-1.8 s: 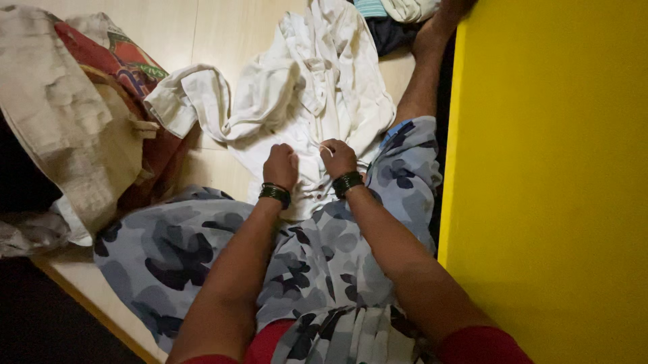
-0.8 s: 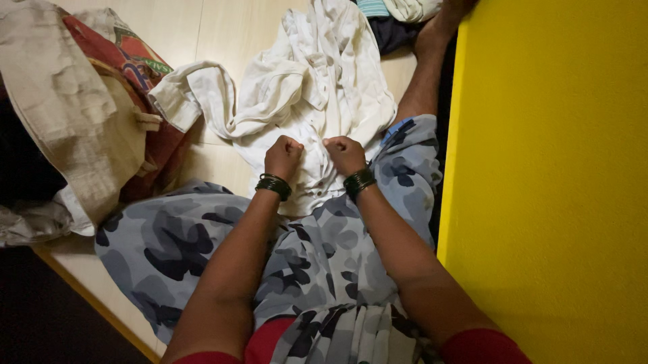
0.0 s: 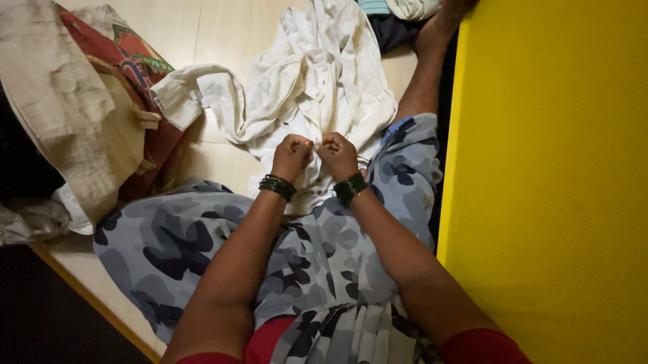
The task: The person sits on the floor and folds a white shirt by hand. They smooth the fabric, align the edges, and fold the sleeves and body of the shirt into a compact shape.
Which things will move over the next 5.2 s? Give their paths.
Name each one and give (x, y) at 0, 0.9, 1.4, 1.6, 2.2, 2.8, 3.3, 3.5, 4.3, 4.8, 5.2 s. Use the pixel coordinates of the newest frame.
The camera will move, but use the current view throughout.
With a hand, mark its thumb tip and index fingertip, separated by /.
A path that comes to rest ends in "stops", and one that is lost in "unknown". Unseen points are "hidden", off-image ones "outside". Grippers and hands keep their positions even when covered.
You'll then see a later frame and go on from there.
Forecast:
white long-sleeved button shirt: (319, 101) (320, 101) (319, 103) (319, 103) (316, 111) (317, 110) (317, 112) stops
left hand: (308, 142)/(308, 145) (306, 145)/(305, 149) (304, 149)/(304, 155) (305, 151)/(303, 156) (322, 182)/(320, 179) (299, 151)/(293, 148) (295, 145)/(291, 143) (302, 142)/(299, 142) (305, 144)/(303, 148) (309, 156)/(305, 160) (265, 105)/(260, 100)
right hand: (317, 147)/(318, 142) (317, 152)/(314, 149) (308, 159)/(314, 156) (316, 154)/(315, 156) (316, 152)/(322, 144) (323, 142)/(325, 140) (321, 144)/(322, 141) (319, 143)/(319, 138) (313, 151)/(315, 147) (317, 157)/(317, 158) (321, 157)/(329, 141)

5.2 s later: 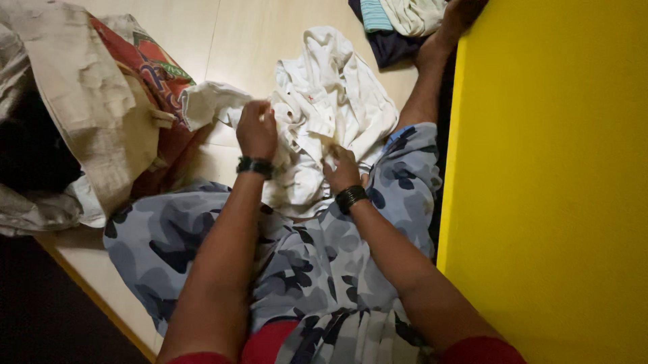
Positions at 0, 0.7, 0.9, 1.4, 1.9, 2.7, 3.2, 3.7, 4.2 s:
white long-sleeved button shirt: (324, 123) (298, 131) (291, 135) (291, 142) (343, 86) (328, 110) (319, 119) stops
left hand: (271, 112)/(267, 107) (211, 124)/(208, 116) (226, 130)/(213, 131) (226, 124)/(221, 112) (244, 49)/(217, 19) (288, 180)/(288, 181) (315, 199)/(317, 168) (313, 195)/(316, 180) (313, 194)/(317, 179)
right hand: (325, 164)/(333, 148) (343, 142)/(349, 131) (342, 108)/(344, 98) (338, 112)/(349, 93) (451, 84)/(473, 71) (316, 193)/(316, 163) (334, 132)/(334, 123) (343, 118)/(354, 113) (335, 94)/(337, 103)

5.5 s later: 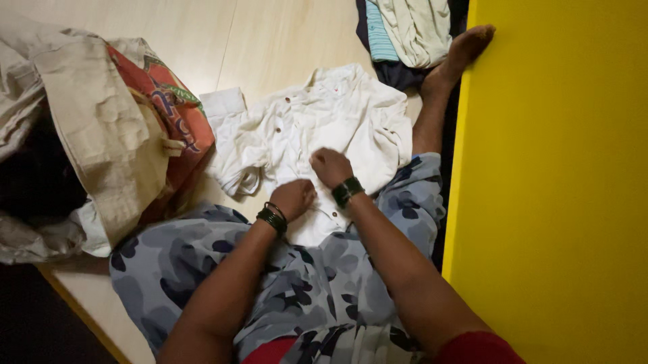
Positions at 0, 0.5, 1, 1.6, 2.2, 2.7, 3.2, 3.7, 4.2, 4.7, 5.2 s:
white long-sleeved button shirt: (324, 144) (318, 152) (315, 155) (322, 149) (324, 146) (326, 147) (332, 152) (333, 152) (332, 151) (331, 158) (330, 159)
left hand: (315, 193)/(310, 192) (277, 141)/(280, 138) (279, 143)/(274, 145) (298, 144)/(298, 145) (301, 147)/(302, 148) (300, 155)/(301, 156) (311, 176)/(307, 169) (314, 135)/(310, 131) (307, 142)/(305, 141) (313, 131)/(312, 129) (314, 132)/(310, 131)
right hand: (312, 159)/(316, 160) (303, 137)/(306, 132) (311, 137)/(312, 138) (309, 149)/(305, 141) (305, 149)/(310, 147) (310, 157)/(309, 161) (306, 155)/(322, 149) (328, 155)/(327, 153) (310, 130)/(319, 123) (333, 148)/(331, 143) (332, 148)/(331, 146)

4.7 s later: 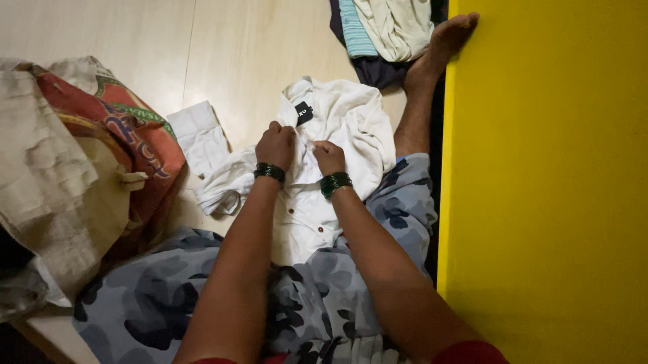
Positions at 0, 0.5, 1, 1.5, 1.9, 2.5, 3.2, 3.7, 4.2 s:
left hand: (292, 136)/(291, 134) (293, 136)/(290, 135) (304, 149)/(299, 150) (305, 154)/(303, 157) (308, 160)/(303, 161) (306, 161)/(301, 162) (312, 167)/(310, 167) (314, 169)/(311, 166) (303, 165)/(303, 167)
right hand: (315, 149)/(313, 144) (314, 150)/(314, 148) (321, 148)/(319, 145) (316, 158)/(314, 153) (318, 164)/(316, 162) (316, 171)/(315, 169) (320, 167)/(321, 165) (319, 170)/(320, 168) (319, 171)/(317, 170)

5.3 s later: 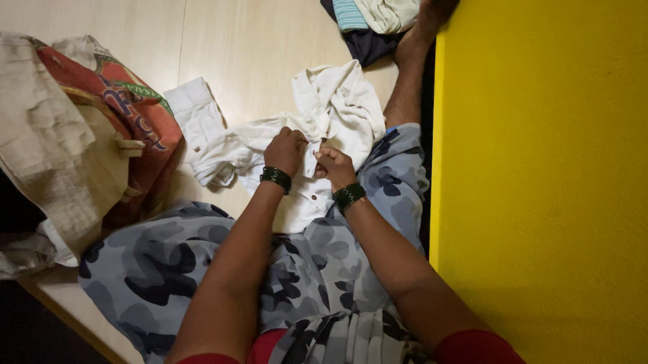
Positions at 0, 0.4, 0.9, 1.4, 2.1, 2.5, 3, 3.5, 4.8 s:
white long-sleeved button shirt: (311, 144) (312, 144) (311, 143) (311, 141) (302, 149) (298, 151) (308, 138) (295, 172) (272, 73)
left hand: (303, 143)/(301, 141) (303, 147)/(300, 148) (308, 149)/(304, 150) (301, 146)/(300, 153) (243, 147)/(238, 147) (260, 160)/(229, 131) (230, 141)/(224, 135) (154, 164)/(141, 161) (148, 144)/(144, 129)
right hand: (317, 153)/(315, 153) (317, 152)/(318, 152) (318, 153)/(316, 148) (307, 157)/(310, 154) (369, 99)/(368, 98) (336, 108)/(362, 89) (409, 107)/(411, 93) (423, 163)/(428, 136) (411, 115)/(404, 115)

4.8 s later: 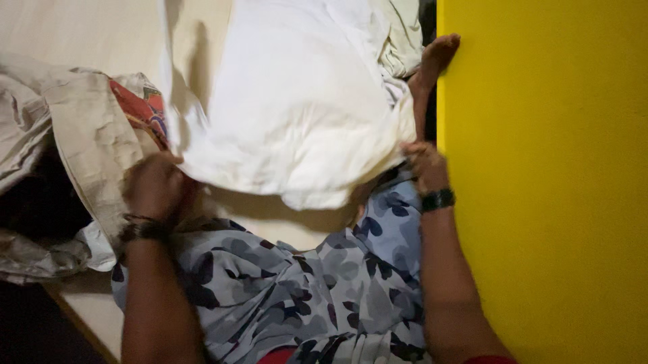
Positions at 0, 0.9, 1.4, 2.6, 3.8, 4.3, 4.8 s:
white long-sleeved button shirt: (294, 106) (289, 119) stops
left hand: (178, 168)/(175, 154) (294, 215)/(284, 209) (291, 226)/(287, 194) (298, 231)/(303, 200) (302, 232)/(301, 203) (302, 235)/(303, 204) (304, 240)/(309, 209)
right hand: (422, 145)/(415, 146) (369, 178)/(368, 170) (379, 139)/(386, 134) (379, 149)/(382, 143) (372, 148)/(384, 138) stops

